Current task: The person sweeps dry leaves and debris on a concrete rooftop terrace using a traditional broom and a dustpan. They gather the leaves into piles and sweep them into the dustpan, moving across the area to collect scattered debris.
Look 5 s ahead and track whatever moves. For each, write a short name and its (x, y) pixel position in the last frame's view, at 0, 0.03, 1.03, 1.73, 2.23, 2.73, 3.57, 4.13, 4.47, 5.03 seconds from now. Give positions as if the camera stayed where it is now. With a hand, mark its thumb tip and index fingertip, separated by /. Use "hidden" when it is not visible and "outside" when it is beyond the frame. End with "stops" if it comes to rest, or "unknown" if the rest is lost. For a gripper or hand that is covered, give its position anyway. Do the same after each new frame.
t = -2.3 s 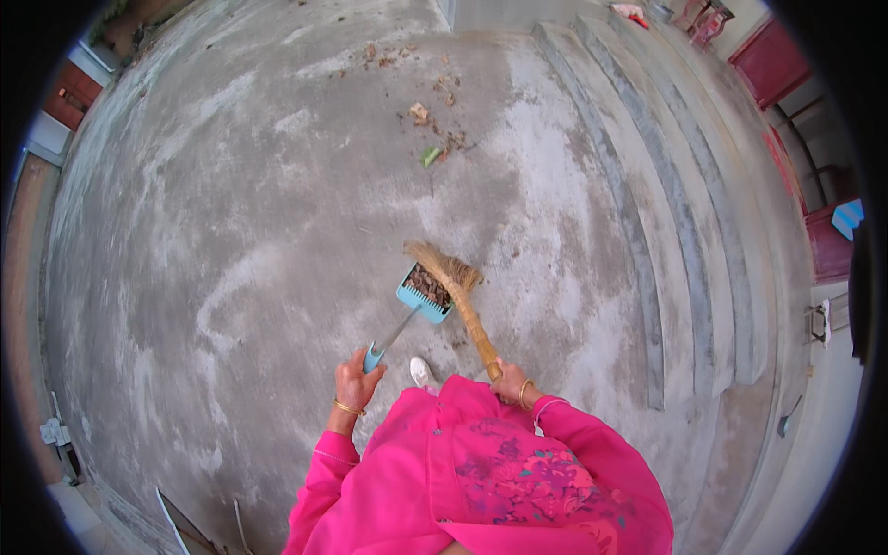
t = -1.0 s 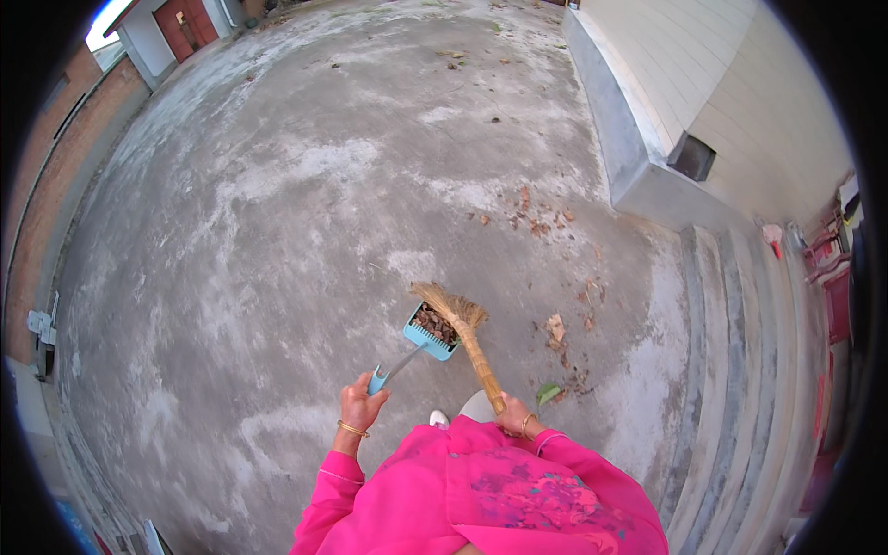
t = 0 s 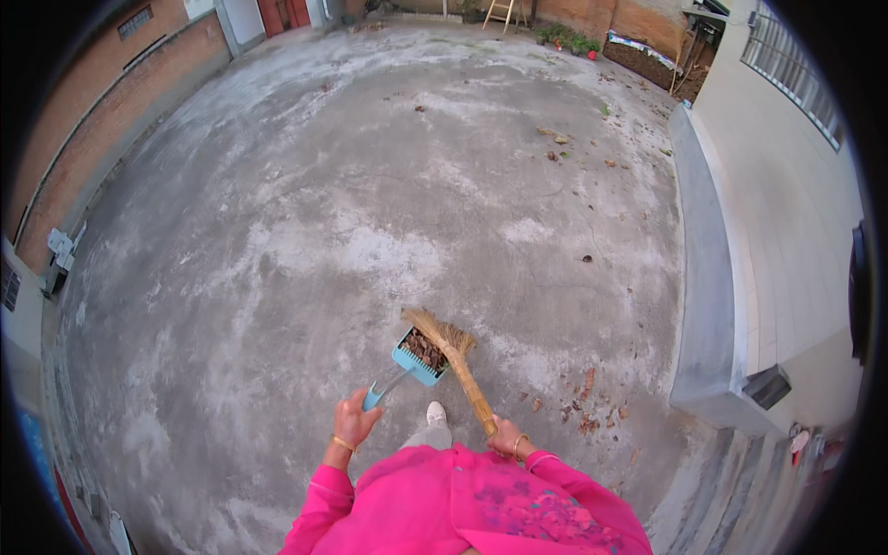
straw broom: (455, 358) (454, 349) (428, 168) (413, 105) (391, 88) (381, 70) (366, 51) (371, 42) (368, 35) (365, 30)
light blue long-handled dustpan: (420, 359) (419, 346) (402, 139) (392, 88) (374, 67) (366, 52) (355, 39) (360, 31) (358, 25) (356, 19)
load of dry leaves: (423, 350) (423, 337) (403, 135) (394, 85) (375, 65) (367, 51) (356, 38) (360, 30) (359, 24) (357, 19)
left hand: (380, 409)/(371, 393) (381, 397)/(372, 380) (374, 164)/(368, 159) (367, 99)/(364, 97) (355, 75)/(352, 74) (349, 58)/(347, 57) (344, 43)/(342, 43) (347, 34)/(346, 34) (347, 28)/(346, 28) (347, 22)/(346, 21)
right hand: (488, 442)/(492, 414) (487, 433)/(491, 406) (460, 205)/(460, 197) (430, 123)/(433, 122) (413, 98)/(413, 97) (395, 77)/(398, 77) (380, 53)/(381, 55) (378, 44)/(381, 45) (376, 36)/(378, 37) (370, 31)/(373, 32)

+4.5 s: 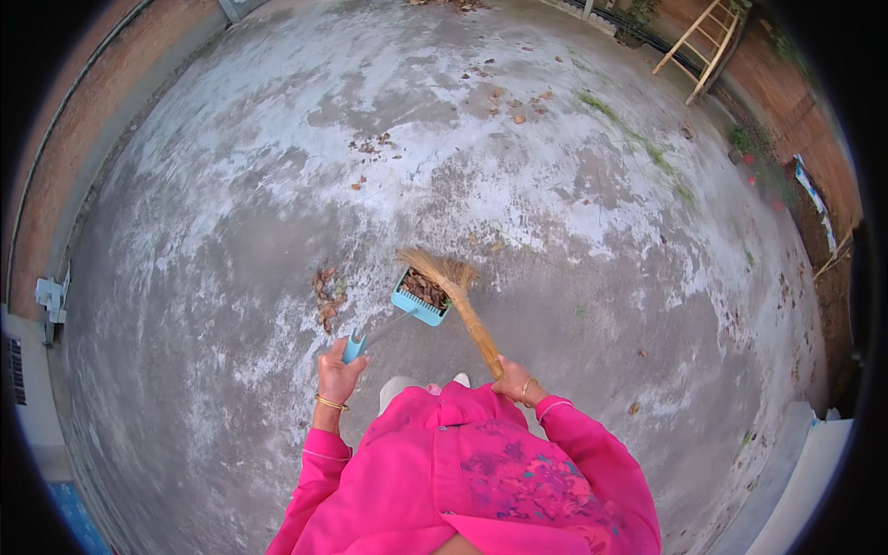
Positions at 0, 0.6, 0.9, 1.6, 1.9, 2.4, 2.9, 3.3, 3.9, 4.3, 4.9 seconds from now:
straw broom: (459, 297) (447, 165) (456, 118) (434, 53) (432, 35) (430, 14) outside outside outside outside outside
light blue long-handled dustpan: (420, 298) (413, 134) (428, 90) (412, 24) (411, 9) outside outside outside outside outside outside
load of dry leaves: (425, 289) (417, 135) (432, 93) (414, 30) (414, 14) outside outside outside outside outside outside
left hand: (364, 361)/(356, 346) (368, 164)/(364, 154) (384, 109)/(381, 104) (382, 34)/(381, 32) (383, 16)/(381, 15) outside outside outside outside outside outside
right hand: (493, 387)/(499, 358) (471, 232)/(477, 219) (478, 167)/(484, 155) (460, 72)/(462, 70) (445, 50)/(450, 49) (443, 22)/(445, 22) (439, 3)/(443, 6) outside outside outside outside

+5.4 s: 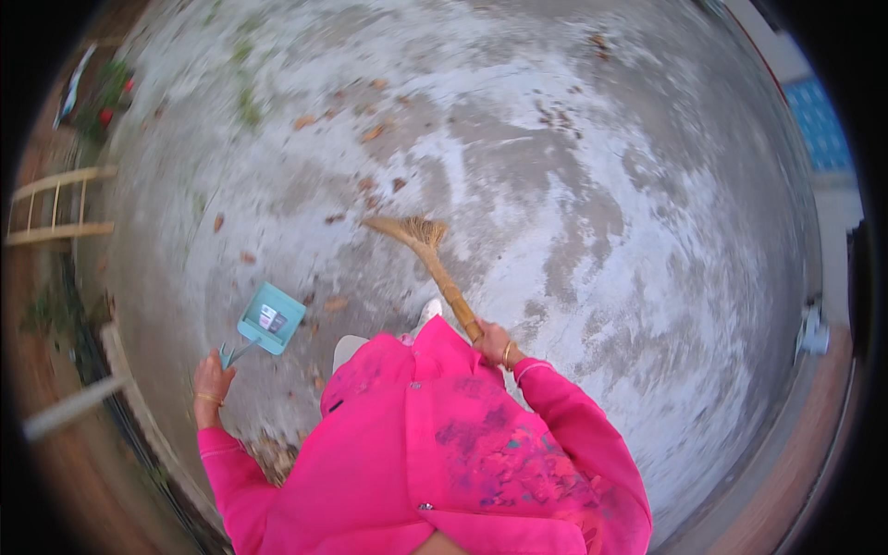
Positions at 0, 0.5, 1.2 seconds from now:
straw broom: (431, 261) (556, 236) (587, 200)
light blue long-handled dustpan: (271, 319) (391, 88) (537, 67)
left hand: (230, 371)/(217, 364) (287, 128)/(276, 119) (476, 37)/(472, 30)
right hand: (471, 340)/(474, 313) (540, 289)/(541, 294) (581, 232)/(579, 234)

